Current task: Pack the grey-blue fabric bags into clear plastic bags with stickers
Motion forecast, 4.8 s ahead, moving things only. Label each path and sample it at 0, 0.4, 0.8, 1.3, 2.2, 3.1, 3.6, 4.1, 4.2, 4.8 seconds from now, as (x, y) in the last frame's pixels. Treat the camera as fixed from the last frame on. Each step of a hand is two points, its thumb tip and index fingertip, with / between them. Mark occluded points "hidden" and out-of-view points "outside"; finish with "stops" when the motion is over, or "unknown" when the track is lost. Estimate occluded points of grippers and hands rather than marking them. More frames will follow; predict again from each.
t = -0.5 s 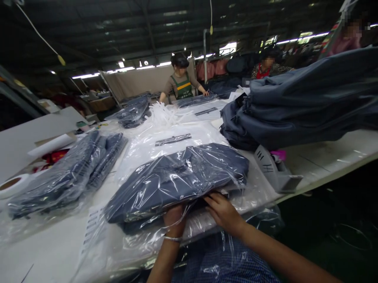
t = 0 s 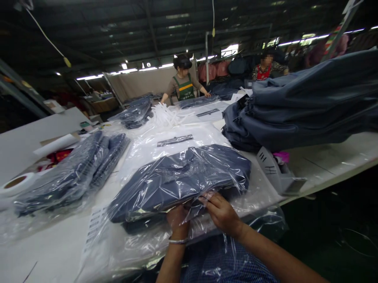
right hand: (211, 207)/(199, 200) (205, 202)/(194, 196) (205, 213)/(196, 202) (206, 214)/(196, 202) (255, 244)/(265, 276) (202, 199)/(195, 184) (222, 193)/(215, 178) (221, 193)/(213, 178) (219, 191)/(212, 177) (243, 213)/(230, 206)

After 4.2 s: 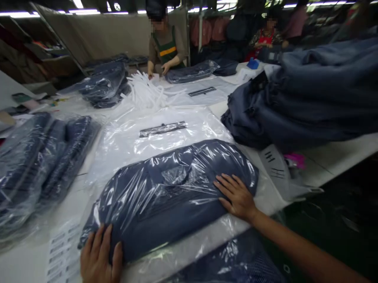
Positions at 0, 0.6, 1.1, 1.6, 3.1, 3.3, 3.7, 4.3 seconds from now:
clear plastic bag: (180, 218) (180, 218) (180, 218) (181, 219) (193, 187) (195, 187) (195, 185) (191, 186)
left hand: (118, 245)/(108, 229) (137, 267)/(144, 243) (152, 277)/(144, 247) (151, 279)/(145, 248) (89, 267)/(99, 250) (83, 274)/(90, 256) (90, 246)/(98, 240) (94, 233)/(88, 236)
right hand: (220, 199)/(214, 184) (249, 228)/(236, 223) (246, 269)/(235, 263) (251, 276)/outside (202, 184)/(203, 184) stops

